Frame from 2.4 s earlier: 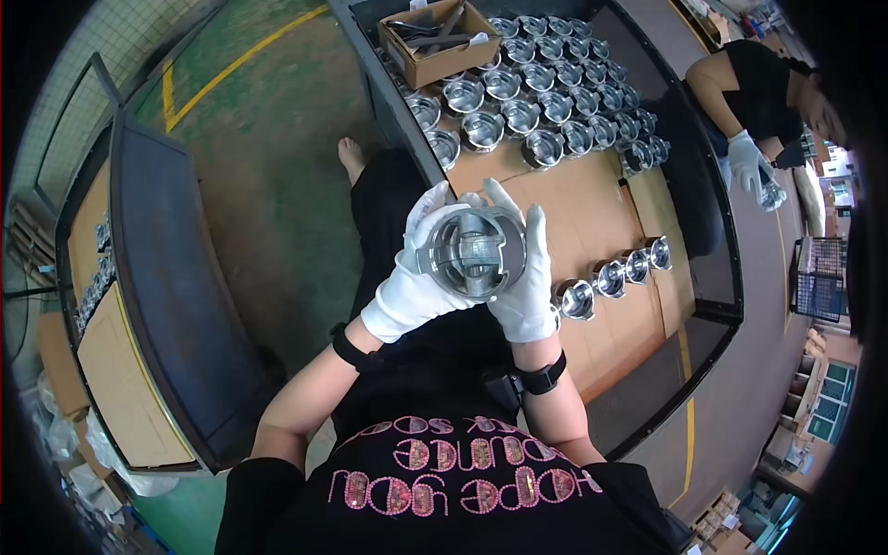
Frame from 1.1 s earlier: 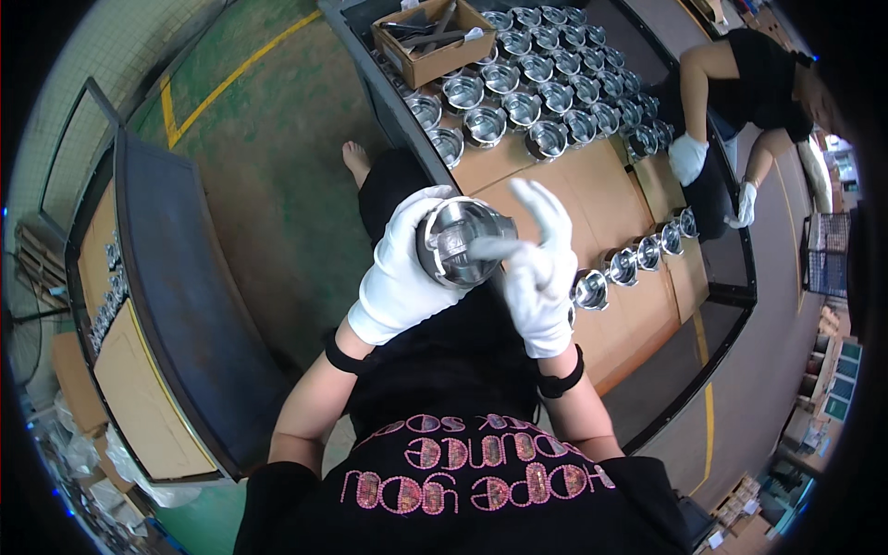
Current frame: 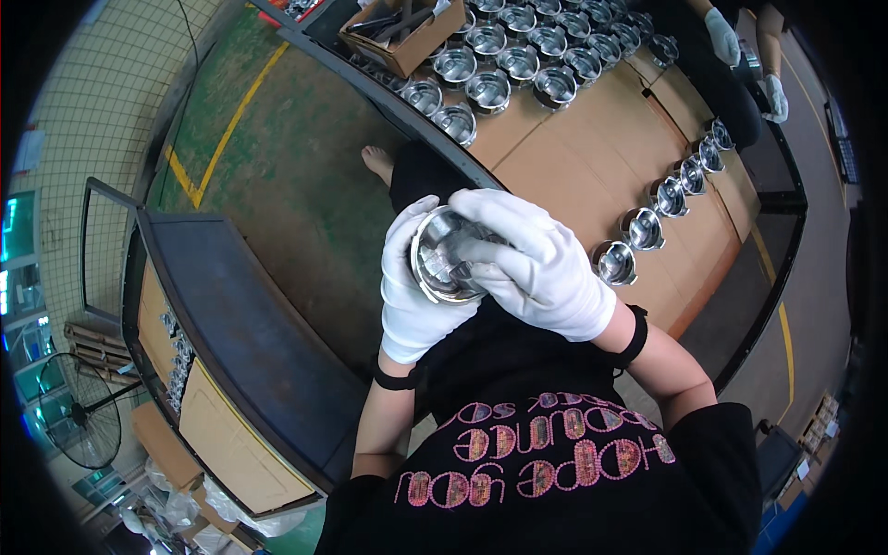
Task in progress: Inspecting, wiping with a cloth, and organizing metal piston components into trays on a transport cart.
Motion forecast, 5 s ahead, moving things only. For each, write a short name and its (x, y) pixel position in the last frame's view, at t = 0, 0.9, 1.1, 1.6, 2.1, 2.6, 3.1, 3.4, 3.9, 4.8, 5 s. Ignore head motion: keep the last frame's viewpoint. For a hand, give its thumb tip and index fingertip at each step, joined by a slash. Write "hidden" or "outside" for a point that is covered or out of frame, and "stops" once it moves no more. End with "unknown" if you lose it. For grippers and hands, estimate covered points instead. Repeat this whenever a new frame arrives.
shiny metal piston: (455, 254) (427, 245) (402, 279) (397, 291) (411, 282) (427, 282) (440, 287) (447, 282) (401, 251) stops
small cardboard box of tools: (404, 28) (404, 28) (404, 28) (401, 19) (419, 37) (442, 67) stops
small metal hand tool: hidden hidden hidden hidden hidden hidden hidden hidden (400, 42) (415, 261) (414, 261)
left hand: (485, 278)/(426, 214) (454, 265)/(403, 207) (431, 305)/(376, 250) (431, 311)/(375, 265) (440, 304)/(383, 257) (457, 308)/(406, 253) (470, 314)/(415, 254) (477, 307)/(422, 247) (437, 278)/(348, 224) (428, 261)/(355, 226) (429, 260)/(358, 225)
right hand: (477, 270)/(477, 248) (626, 112)/(587, 95) outside (399, 70)/(411, 60) (437, 74)/(449, 65) (455, 61)/(457, 59) (473, 92)/(472, 89) (476, 83)/(478, 82) (413, 42)/(414, 41) (448, 258)/(441, 244) (454, 258)/(443, 248)

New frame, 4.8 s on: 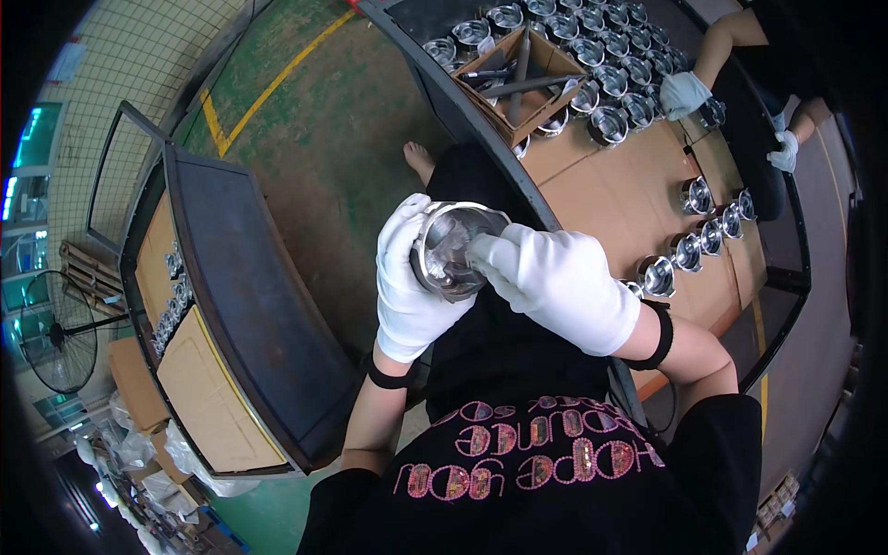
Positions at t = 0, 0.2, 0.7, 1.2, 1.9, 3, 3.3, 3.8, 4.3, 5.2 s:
shiny metal piston: (459, 250) (461, 251) (460, 245) (416, 232) (436, 231) (419, 373) (442, 357) (373, 311) (283, 6) hidden
black marker pen: hidden hidden hidden (485, 72) (490, 48) (512, 202) (455, 283) (593, 191) (646, 225) (559, 190)
small metal hand tool: (465, 259) (463, 260) (459, 258) (505, 86) hidden hidden hidden hidden hidden hidden
left hand: (474, 262)/(424, 213) (474, 261)/(427, 213) (473, 259)/(429, 210) (436, 250)/(377, 207) (469, 260)/(398, 197) (413, 384)/(454, 309) (412, 399)/(456, 271) (355, 298)/(367, 295) (257, 58)/(263, 47) (493, 289)/(527, 293)
right hand: (495, 264)/(493, 249) (501, 265)/(494, 253) (480, 259)/(484, 248) (521, 75)/(522, 67) (485, 55)/(491, 52) (451, 211)/(498, 201) (407, 362)/(420, 322) (573, 176)/(573, 185) (641, 203)/(634, 217) (527, 177)/(529, 182)

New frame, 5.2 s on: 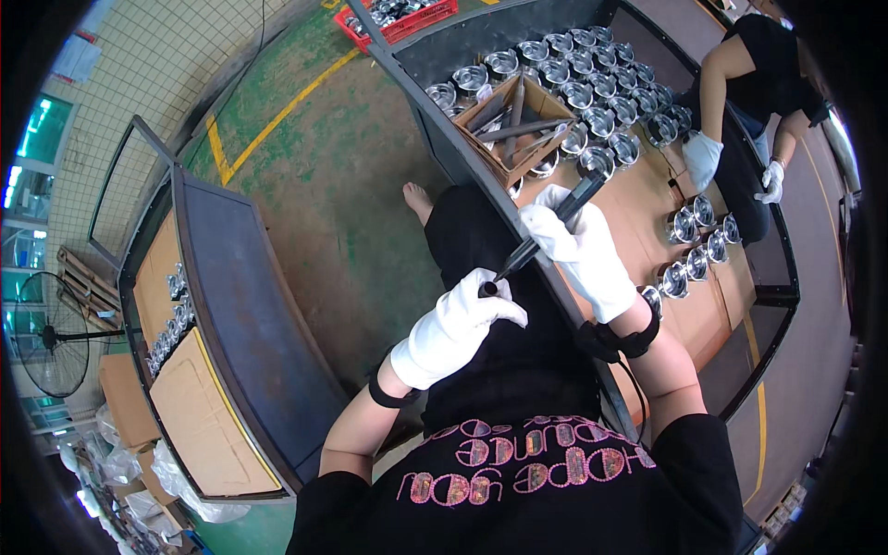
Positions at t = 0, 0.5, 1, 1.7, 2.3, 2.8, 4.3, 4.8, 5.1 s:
shiny metal piston: (595, 162) (595, 162) (596, 163) (602, 211) (501, 225) (501, 239) (475, 240) (521, 268) (497, 260)
black marker pen: (548, 226) (516, 187) (500, 120) stops
left hand: (489, 318)/(521, 321) (491, 271)/(499, 234) (439, 301)/(446, 274) (510, 299)/(505, 268) (503, 261)/(470, 222) (506, 260)/(471, 219) (470, 244)/(435, 226) (531, 289)/(480, 226) (524, 284)/(461, 214)
right hand: (520, 215)/(522, 220) (506, 147)/(511, 182) (597, 182)/(597, 174) (629, 224)/(617, 230) (547, 225)/(507, 222) (541, 212)/(497, 212) (500, 252)/(497, 209) (556, 212)/(501, 207) (548, 208)/(487, 211)

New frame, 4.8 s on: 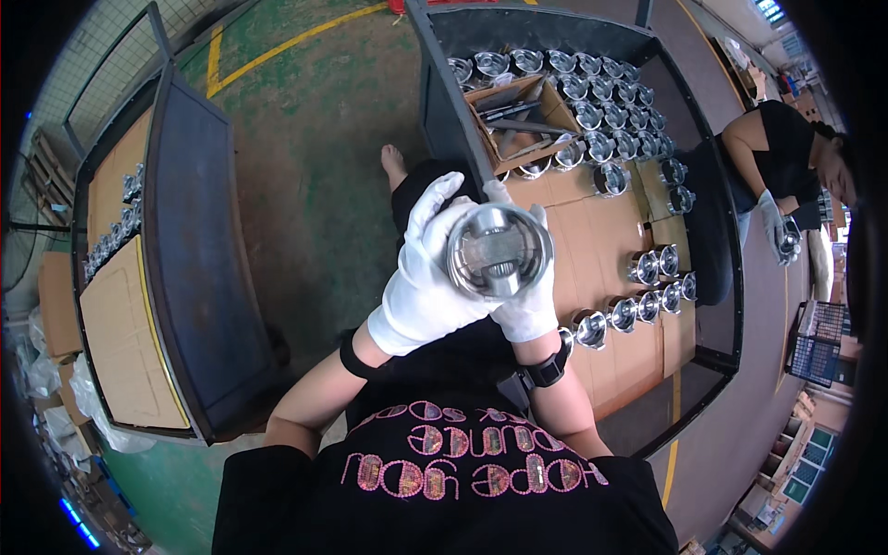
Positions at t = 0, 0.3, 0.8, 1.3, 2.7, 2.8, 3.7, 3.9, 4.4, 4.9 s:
shiny metal piston: (497, 253) (474, 238) (476, 250) (512, 280) (582, 282) stops
shiny metal piston: (610, 179) (610, 179) (610, 179) (610, 179) (610, 179) (610, 179) (566, 218) (526, 226) (485, 226) (462, 211)
left hand: (498, 277)/(472, 197) (490, 272)/(453, 182) (491, 286)/(469, 205) (509, 298)/(529, 236) (413, 240)/(405, 204) (412, 241)/(403, 206) (502, 272)/(489, 234) (502, 243)/(506, 228) (486, 249)/(473, 201) (471, 243)/(438, 188)
right hand: (543, 212)/(490, 189) (537, 204)/(474, 189) (542, 206)/(480, 187) (537, 277)/(538, 243) (609, 235)/(611, 232) (609, 219)/(613, 213) (597, 239)/(575, 212) (564, 239)/(535, 210) (516, 218)/(472, 217) (520, 210)/(461, 199)

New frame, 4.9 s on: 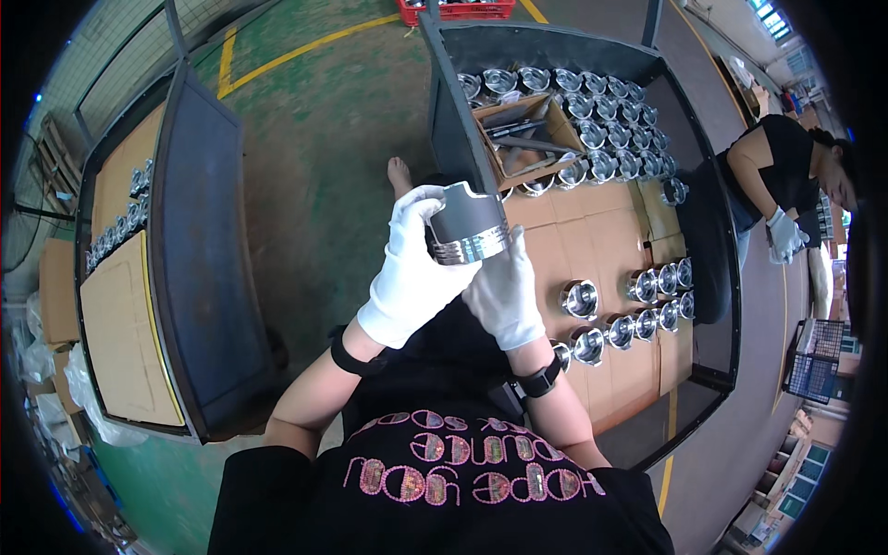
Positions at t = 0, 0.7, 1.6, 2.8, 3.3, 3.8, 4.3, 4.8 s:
shiny metal piston: (466, 225) (473, 220) (477, 250) (538, 309) stops
left hand: (473, 256)/(444, 202) (436, 249)/(430, 212) (498, 286)/(460, 197) (450, 278)/(452, 228) (455, 280)/(463, 242) (440, 277)/(444, 243) stops
right hand: (523, 226)/(466, 213) (445, 258)/(511, 209) (539, 223)/(482, 207) (539, 320)/(530, 322) (564, 309)/(569, 291) (564, 306)/(568, 290) stops

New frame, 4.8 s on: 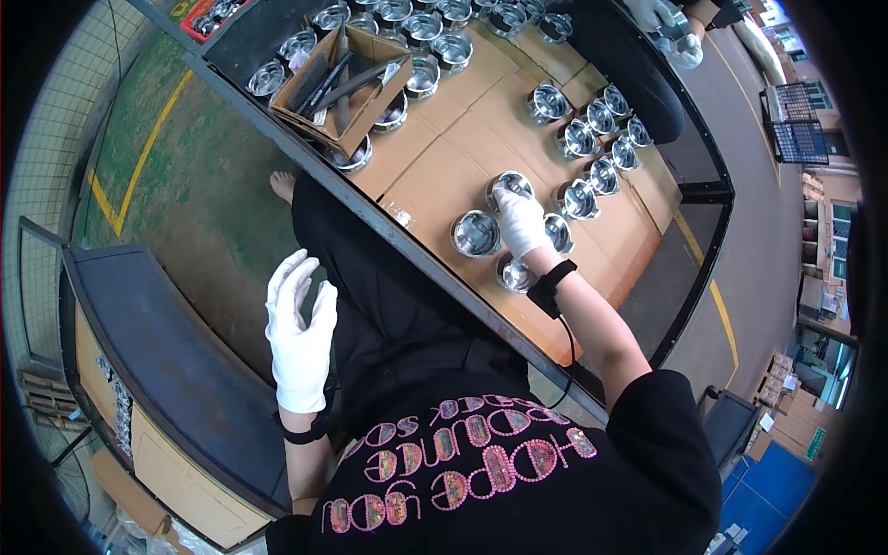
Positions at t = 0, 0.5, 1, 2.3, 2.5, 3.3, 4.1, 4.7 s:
shiny metal piston: (350, 151) (350, 151) (350, 151) (350, 151) (350, 151) (346, 144) (410, 156) (273, 255)
small cardboard box of tools: (341, 86) (341, 86) (341, 86) (341, 86) (342, 88) (312, 50) stops
left hand: (330, 293)/(311, 262) (332, 295)/(318, 267) (329, 300)/(315, 273) (325, 306)/(307, 286) (322, 308)/(304, 290) (327, 306)/(308, 289) (396, 295)/(356, 242) (302, 247)/(328, 223)
right hand: (505, 203)/(500, 193) (499, 210)/(498, 192) (511, 216)/(507, 197) (368, 109)/(383, 117) (357, 102)/(368, 120) (364, 163)/(373, 161) (466, 148)/(447, 149) (368, 197)/(348, 210)

